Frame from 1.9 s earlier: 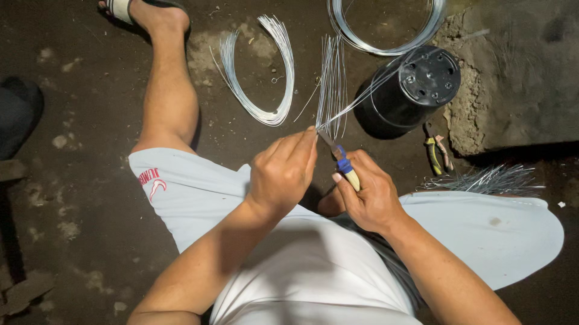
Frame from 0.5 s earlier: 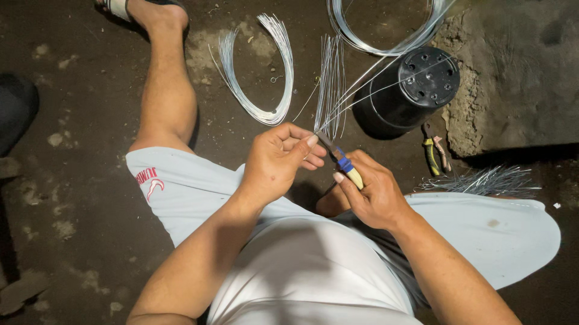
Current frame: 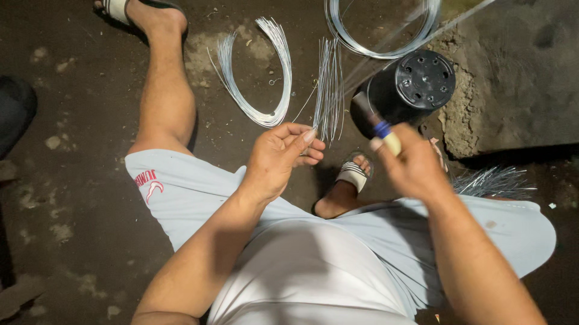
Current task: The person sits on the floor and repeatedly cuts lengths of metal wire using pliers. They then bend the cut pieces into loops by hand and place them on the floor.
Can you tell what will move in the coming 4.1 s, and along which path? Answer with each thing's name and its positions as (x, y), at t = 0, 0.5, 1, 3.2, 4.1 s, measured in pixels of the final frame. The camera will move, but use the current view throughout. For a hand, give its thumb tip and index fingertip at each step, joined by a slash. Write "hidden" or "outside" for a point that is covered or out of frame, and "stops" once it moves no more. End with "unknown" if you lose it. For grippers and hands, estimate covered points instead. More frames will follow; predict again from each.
blue and cream handled pliers: (379, 125) (432, 81) stops
twisted bunch of wire strands: (385, 65) (414, 70) (418, 68) hidden hidden
left hand: (309, 134)/(314, 134) (320, 145)/(331, 141) (320, 150)/(328, 146) (262, 135)/(263, 135) (286, 118)/(286, 115)
right hand: (375, 146)/(386, 144) (421, 92)/(443, 87) (371, 121)/(359, 107) (527, 203)/(525, 199) (331, 144)/(325, 141)

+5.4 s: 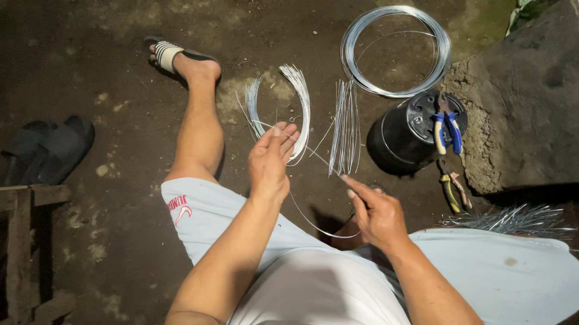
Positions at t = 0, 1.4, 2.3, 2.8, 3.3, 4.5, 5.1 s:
long bent silver wire: (303, 217) (359, 176) (306, 180) (300, 183) (303, 171) (317, 177) (314, 200)
left hand: (277, 131)/(285, 124) (353, 179)/(353, 173) (257, 129)/(263, 127) (200, 136)/(215, 142) (209, 128)/(223, 128) (348, 188)/(347, 188) (349, 197)/(340, 201)
right hand: (351, 197)/(345, 180) (364, 179)/(375, 167) (339, 202)/(344, 200) (371, 207)/(377, 204) (372, 204)/(373, 206) (358, 197)/(356, 202) (356, 202)/(357, 205)

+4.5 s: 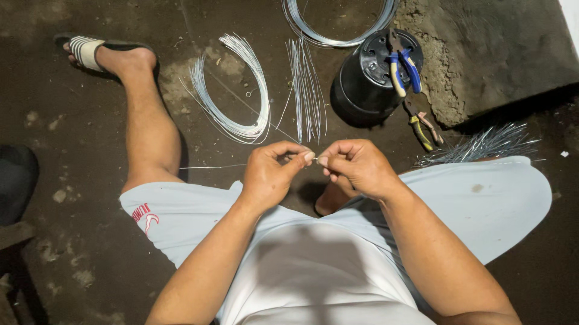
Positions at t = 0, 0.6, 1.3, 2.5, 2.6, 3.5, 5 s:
long bent silver wire: (276, 150) (277, 175) (282, 170) (294, 152) (294, 152) (298, 125) (258, 133)
left hand: (309, 155)/(309, 154) (312, 163)/(305, 169) (305, 179)/(300, 183) (313, 176)/(308, 180) (312, 176)/(308, 179) (310, 152)/(318, 132) (263, 153)/(273, 152)
right hand: (324, 161)/(323, 166) (322, 167)/(324, 169) (323, 178)/(322, 186) (326, 176)/(323, 180) (321, 176)/(320, 179) (327, 164)/(333, 154) (311, 136)/(320, 133)

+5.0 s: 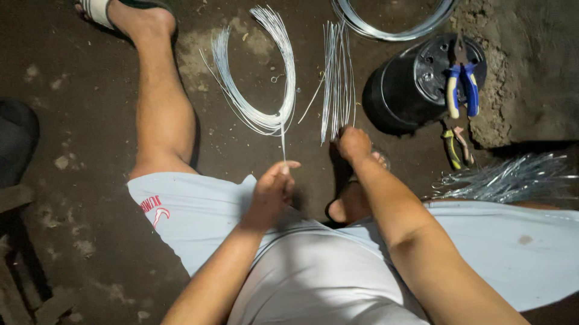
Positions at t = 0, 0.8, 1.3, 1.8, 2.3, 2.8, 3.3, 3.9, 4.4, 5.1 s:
long bent silver wire: (283, 144) (278, 112) (258, 108) (276, 112) (301, 118) (297, 126) (288, 133) (347, 135) (369, 169) (327, 182)
short straight silver wire: hidden (384, 99) (336, 142) (335, 144) (304, 136) (299, 143) (290, 142) (344, 141) (365, 173) (327, 182)
left hand: (286, 169)/(298, 168) (286, 158)/(296, 153) (267, 158)/(285, 152) (281, 164)/(298, 160) (305, 161)/(323, 153) (299, 159)/(316, 152) (288, 157)/(300, 157) (306, 200)/(309, 212) (305, 223)/(303, 238) (359, 183)/(354, 179)
right hand: (334, 141)/(343, 139) (367, 129)/(372, 128) (376, 211)/(379, 215) (366, 204)/(369, 209) (317, 204)/(316, 207) (312, 212)/(314, 221) (327, 203)/(326, 212) (379, 158)/(365, 136) (424, 125)/(415, 126) (367, 160)/(364, 166)

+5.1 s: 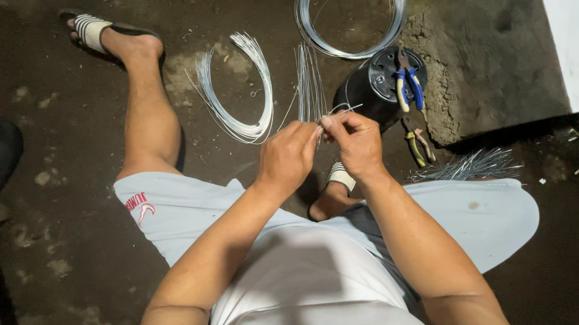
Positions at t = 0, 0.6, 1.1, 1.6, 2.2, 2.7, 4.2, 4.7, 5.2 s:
long bent silver wire: (294, 140) (271, 155) (278, 161) (280, 156) (270, 160) (277, 166) (271, 169) (271, 174) (268, 170)
short straight silver wire: (294, 140) (271, 155) (278, 161) (280, 156) (270, 160) (277, 166) (271, 169) (271, 174) (268, 170)
left hand: (318, 134)/(314, 131) (306, 144)/(307, 135) (305, 150)/(307, 142) (302, 151)/(305, 144) (303, 156)/(303, 149) (307, 166)/(308, 161) (312, 172)/(314, 163) (306, 177)/(309, 170) (303, 169)/(308, 160)
right hand: (324, 121)/(323, 129) (341, 121)/(333, 129) (334, 134)/(328, 135) (326, 138)/(323, 138) (322, 179)/(330, 167) (318, 171)/(313, 175) (328, 176)/(332, 168) (319, 175)/(316, 179) (321, 175)/(324, 170)

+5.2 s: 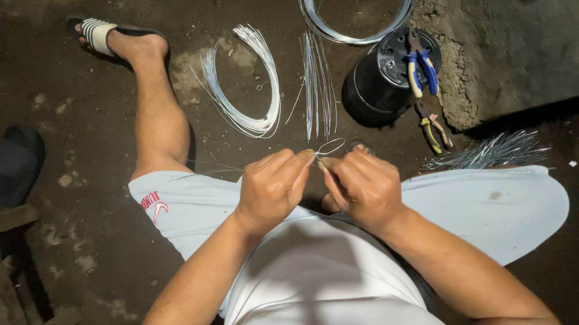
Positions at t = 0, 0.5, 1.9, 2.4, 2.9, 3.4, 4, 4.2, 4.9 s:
long bent silver wire: (270, 165) (278, 175) (267, 169) (266, 175) (268, 173) (267, 186) (266, 195) (268, 191) (282, 76)
short straight silver wire: (270, 165) (278, 175) (267, 169) (266, 175) (268, 173) (267, 186) (266, 195) (268, 191) (282, 76)
left hand: (306, 164)/(311, 154) (310, 179)/(315, 174) (306, 175)/(308, 168) (307, 193)/(319, 183) (311, 181)/(311, 173) (320, 212)/(320, 209) (329, 242)/(328, 239) (334, 247)/(321, 244) (333, 172)/(329, 153)
right hand: (325, 169)/(328, 164) (322, 166)/(323, 170) (320, 180)/(323, 159) (324, 176)/(326, 187) (326, 182)/(326, 169) (341, 212)/(339, 202) (357, 244)/(354, 233) (364, 245)/(361, 237) (352, 163)/(353, 159)

